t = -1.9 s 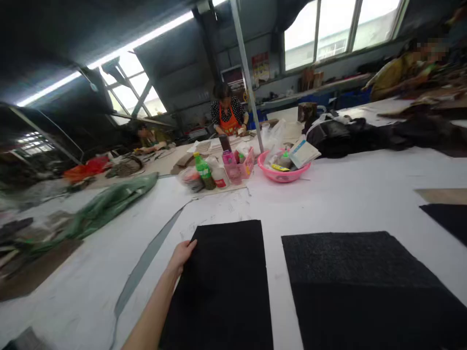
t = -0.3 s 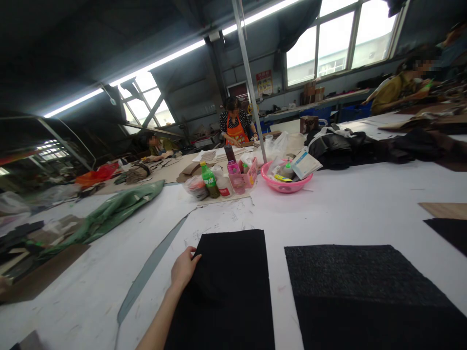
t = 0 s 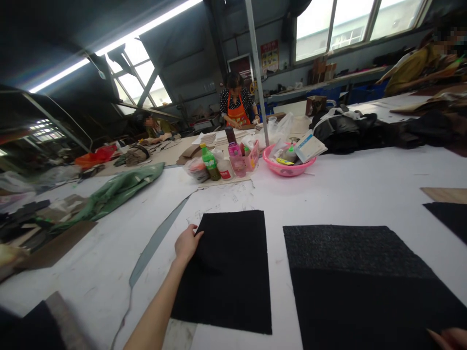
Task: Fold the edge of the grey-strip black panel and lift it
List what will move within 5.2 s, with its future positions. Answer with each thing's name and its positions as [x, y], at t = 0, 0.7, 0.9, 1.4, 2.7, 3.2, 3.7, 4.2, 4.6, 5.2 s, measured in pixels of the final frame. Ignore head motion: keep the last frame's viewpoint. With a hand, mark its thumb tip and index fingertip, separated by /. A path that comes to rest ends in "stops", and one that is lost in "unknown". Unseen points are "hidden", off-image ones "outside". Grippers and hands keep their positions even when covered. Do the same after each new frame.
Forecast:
black fabric panel with grey strip: [365, 294] [365, 294] [365, 294] [365, 294] [386, 316] [375, 314] [369, 303] [368, 295] stops
left hand: [202, 230]/[196, 229] [239, 266]/[235, 248] [238, 265]/[233, 246] [296, 284]/[304, 282] [300, 270]/[302, 267] [300, 273]/[299, 266] [296, 262]/[298, 267] [298, 267]/[302, 269] stops

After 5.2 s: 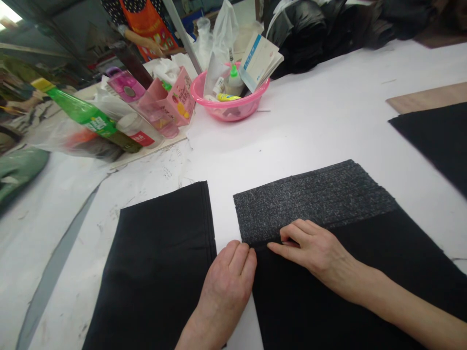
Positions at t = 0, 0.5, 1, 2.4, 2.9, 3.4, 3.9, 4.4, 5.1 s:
black fabric panel with grey strip: [341, 282] [341, 284] [341, 286] [344, 289] [340, 290] [338, 284] [341, 288] [347, 288] [350, 288]
left hand: [250, 259]/[258, 253] [251, 260]/[260, 249] [239, 271]/[247, 253] [255, 275]/[269, 247] [264, 271]/[275, 244] [262, 273]/[280, 243] [274, 264]/[291, 237] [287, 255]/[306, 233] [305, 252]/[316, 231]
right hand: [284, 248]/[270, 247] [284, 247]/[266, 245] [284, 247]/[263, 246] [299, 243]/[287, 244] [306, 240]/[292, 242] [322, 236]/[306, 236] [323, 236]/[307, 236] [343, 231]/[324, 230] [342, 229]/[325, 230]

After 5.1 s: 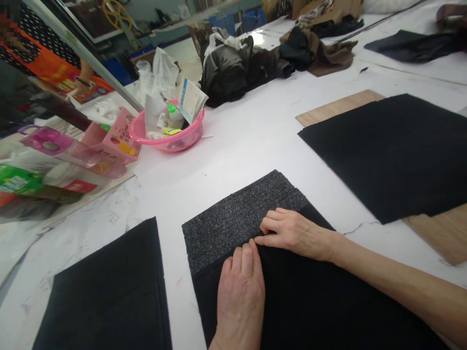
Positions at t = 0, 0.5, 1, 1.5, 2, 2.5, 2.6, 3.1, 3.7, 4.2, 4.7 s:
black fabric panel with grey strip: [281, 290] [281, 281] [283, 282] [284, 283] [285, 283] [286, 280] [286, 279] [285, 278] [288, 273] [288, 267] [288, 266]
left hand: [245, 268]/[253, 245] [250, 269]/[256, 241] [255, 262]/[263, 238] [259, 256]/[269, 232] [266, 250]/[275, 228] [274, 244]/[282, 222] [274, 244]/[282, 222] [277, 242]/[286, 220] [280, 235]/[293, 214] [288, 229]/[298, 212] [293, 226]/[301, 210]
right hand: [264, 239]/[258, 242] [276, 231]/[266, 235] [277, 230]/[270, 234] [294, 221]/[282, 225] [292, 223]/[282, 224] [306, 213]/[293, 214] [306, 213]/[294, 213] [310, 210]/[298, 213] [314, 205]/[305, 208] [317, 204]/[309, 207] [319, 203]/[311, 206]

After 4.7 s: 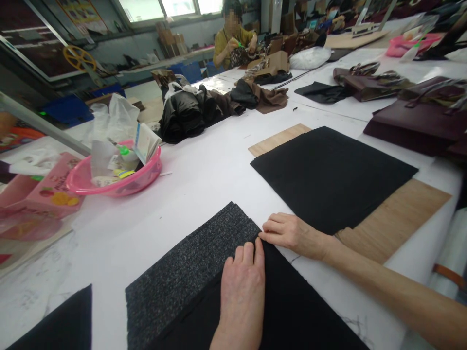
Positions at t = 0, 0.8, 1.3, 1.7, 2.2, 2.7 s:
black fabric panel with grey strip: [242, 319] [240, 321] [244, 341] [245, 341] outside outside
left hand: [250, 264]/[257, 244] [257, 261]/[260, 241] [256, 269]/[252, 250] [197, 342]/[207, 298] outside outside
right hand: [268, 236]/[264, 239] [276, 233]/[262, 236] [282, 242]/[264, 238] [284, 241]/[264, 238] [286, 241]/[264, 239] [257, 259]/[254, 258]

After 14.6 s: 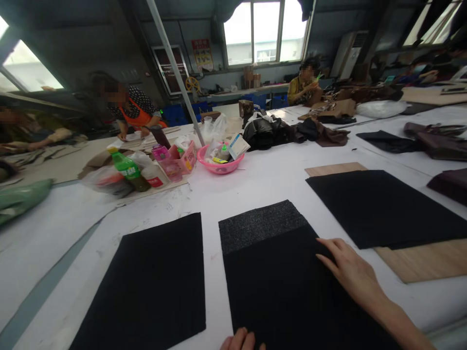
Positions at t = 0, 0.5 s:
black fabric panel with grey strip: [285, 287] [291, 295]
right hand: [320, 255]/[317, 245] [341, 281]/[344, 274]

